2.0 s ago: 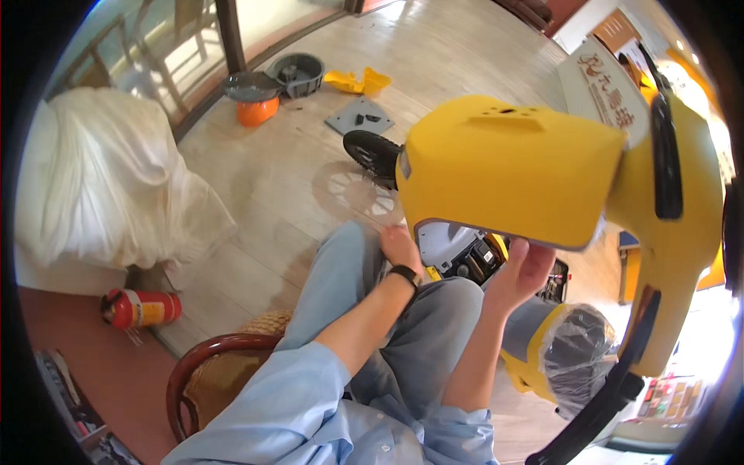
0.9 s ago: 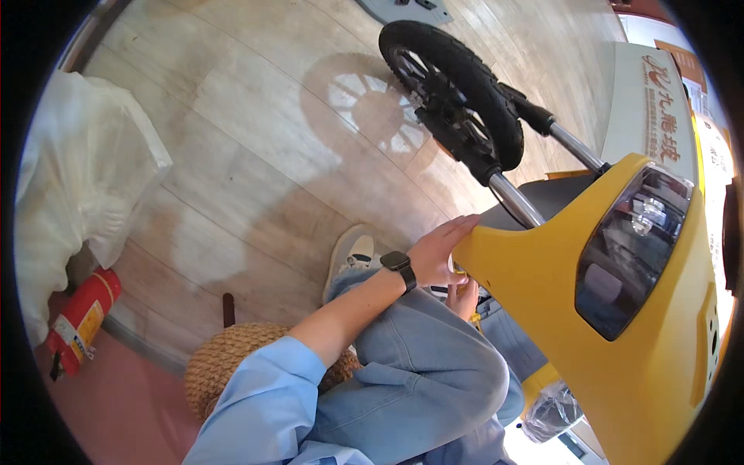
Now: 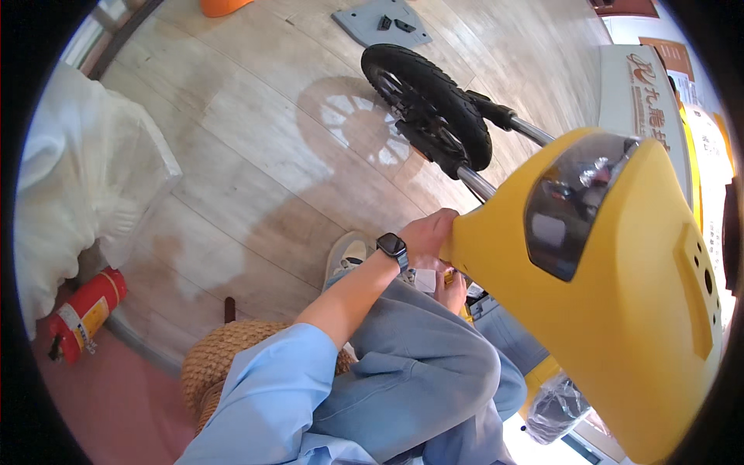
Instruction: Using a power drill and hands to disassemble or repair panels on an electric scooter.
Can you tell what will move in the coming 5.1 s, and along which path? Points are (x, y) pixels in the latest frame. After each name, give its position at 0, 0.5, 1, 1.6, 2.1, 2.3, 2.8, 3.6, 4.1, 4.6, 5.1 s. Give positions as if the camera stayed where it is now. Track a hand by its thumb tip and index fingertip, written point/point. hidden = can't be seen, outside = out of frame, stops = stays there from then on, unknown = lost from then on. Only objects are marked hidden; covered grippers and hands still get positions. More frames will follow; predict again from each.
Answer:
yellow front fairing panel with headlight: (599, 279) (600, 277) (604, 276) (599, 276) (600, 273) (607, 272) (611, 275) (633, 297) (626, 290) (614, 284) (610, 284)
left hand: (449, 266)/(457, 216) (452, 267)/(455, 218) (448, 264)/(455, 211) (457, 256)/(456, 215) (455, 268)/(462, 207) (460, 267)/(469, 213) (459, 267)/(473, 212) (471, 275)/(485, 193) (458, 271)/(463, 199) (459, 269)/(464, 203) (464, 268)/(478, 211)

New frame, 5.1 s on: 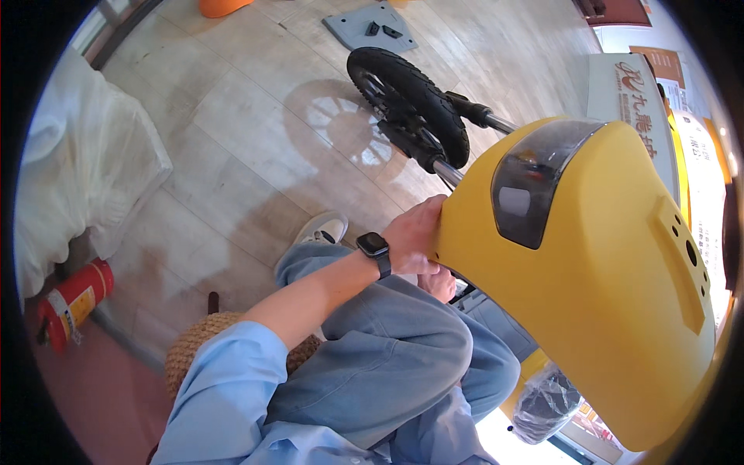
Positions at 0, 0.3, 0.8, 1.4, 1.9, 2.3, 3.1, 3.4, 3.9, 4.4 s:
yellow front fairing panel with headlight: (587, 267) (590, 263) (598, 262) (606, 265) (606, 270) (612, 275) (597, 251) (600, 257) (601, 262) (601, 265)
left hand: (442, 259)/(454, 203) (441, 260)/(450, 196) (439, 256)/(445, 192) (440, 250)/(437, 190) (437, 252)/(440, 190) (444, 254)/(448, 192) (433, 255)/(444, 194) (433, 253)/(447, 195) (434, 252)/(450, 192) (437, 257)/(454, 197)
right hand: (424, 261)/(435, 260) (426, 262)/(434, 262) (468, 278)/(479, 276) (408, 246)/(445, 257) (414, 248)/(451, 266) (415, 249)/(449, 263) (424, 264)/(471, 258) (435, 258)/(471, 245) (442, 262)/(480, 246) (436, 256)/(467, 245)

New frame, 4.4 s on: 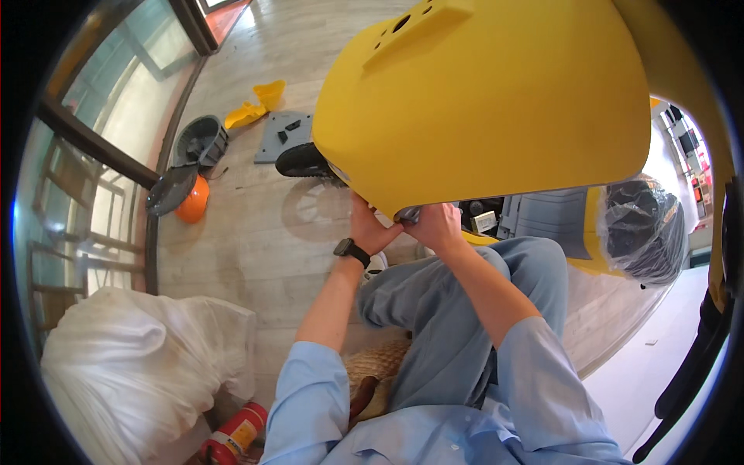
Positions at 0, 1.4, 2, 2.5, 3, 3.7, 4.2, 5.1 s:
yellow front fairing panel with headlight: (477, 99) (467, 102) (422, 92) (426, 102) stops
left hand: (406, 221)/(372, 183) (396, 216)/(336, 178) (395, 216)/(335, 177) (367, 219)/(324, 179) (339, 245)/(339, 241) (310, 400)/(295, 400) (334, 435)/(329, 415) (337, 449)/(333, 430)
right hand: (405, 221)/(419, 194) (400, 220)/(415, 193) (435, 226)/(448, 205) (369, 250)/(394, 217) (429, 305)/(420, 293) (495, 275)/(497, 264) (411, 252)/(417, 242) (416, 214)/(416, 211)

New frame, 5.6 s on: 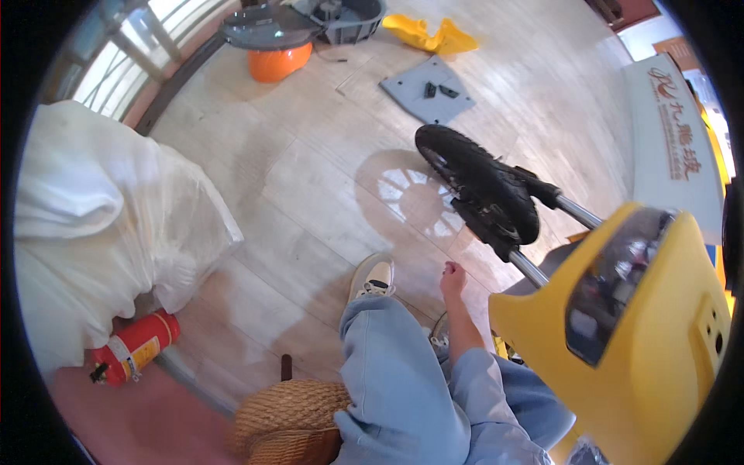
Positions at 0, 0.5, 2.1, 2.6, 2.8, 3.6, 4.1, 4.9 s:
left hand: outside outside/(288, 455) (572, 393)/(648, 392) (573, 399)/(673, 396) (550, 395)/(631, 390) (476, 316)/(479, 301) (493, 353)/(485, 336) (401, 327)/(387, 321)
right hand: (445, 265)/(445, 263) (508, 334)/(502, 337) (552, 381)/(553, 373) (522, 368)/(513, 355) (476, 317)/(460, 313) (471, 309)/(465, 294) (492, 328)/(471, 324) (475, 320)/(460, 324)

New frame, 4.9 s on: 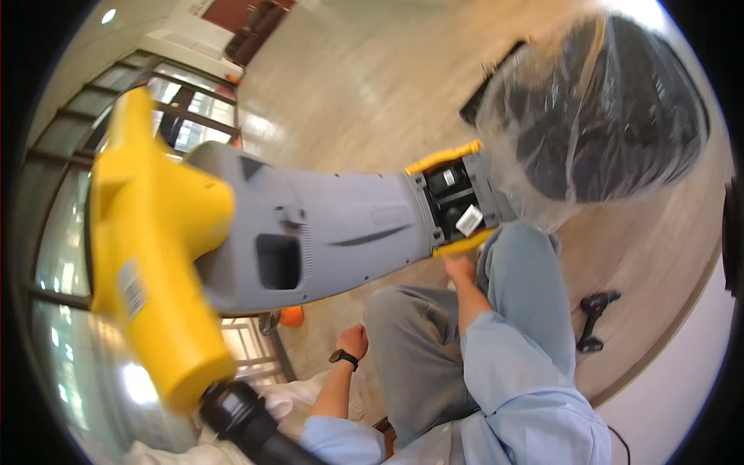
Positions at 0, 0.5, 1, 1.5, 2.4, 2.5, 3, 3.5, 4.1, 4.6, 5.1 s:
yellow front fairing panel with headlight: hidden (312, 211) (312, 211) (328, 217) (321, 228) (321, 229) (297, 252) (285, 259) (294, 257) (295, 252) (299, 250)
left hand: (366, 329)/(363, 333) (411, 296)/(408, 299) (439, 261)/(412, 257) (430, 246)/(409, 241) (431, 248)/(410, 241) (429, 250)/(408, 242) (380, 271)/(341, 261) (389, 271)/(356, 261) stops
right hand: (443, 256)/(457, 262) (456, 254)/(458, 237) (461, 255)/(459, 235) (464, 259)/(462, 244) (425, 280)/(417, 260) (425, 279)/(421, 258) (426, 279)/(422, 264) (437, 253)/(437, 267) (433, 252)/(429, 262) (432, 254)/(428, 263) (449, 237)/(445, 249)

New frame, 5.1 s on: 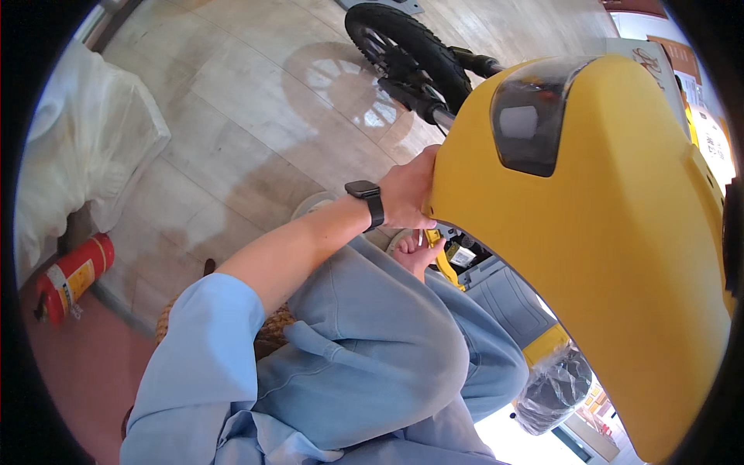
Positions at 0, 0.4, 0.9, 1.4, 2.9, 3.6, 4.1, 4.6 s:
yellow front fairing panel with headlight: (599, 215) (602, 214) (604, 215) (596, 216) (594, 221) (590, 220) (595, 223) (603, 230)
left hand: (436, 217)/(446, 147) (436, 219)/(448, 150) (441, 223)/(448, 154) (443, 222)/(451, 154) (441, 221)/(451, 163) (438, 217)/(448, 169) (436, 214)/(442, 168) (431, 214)/(445, 175)
right hand: (442, 235)/(422, 225) (441, 236)/(420, 225) (443, 233)/(426, 224) (443, 230)/(426, 225) (435, 266)/(421, 264) (440, 256)/(432, 250) (444, 250)/(436, 240) (439, 250)/(424, 243)

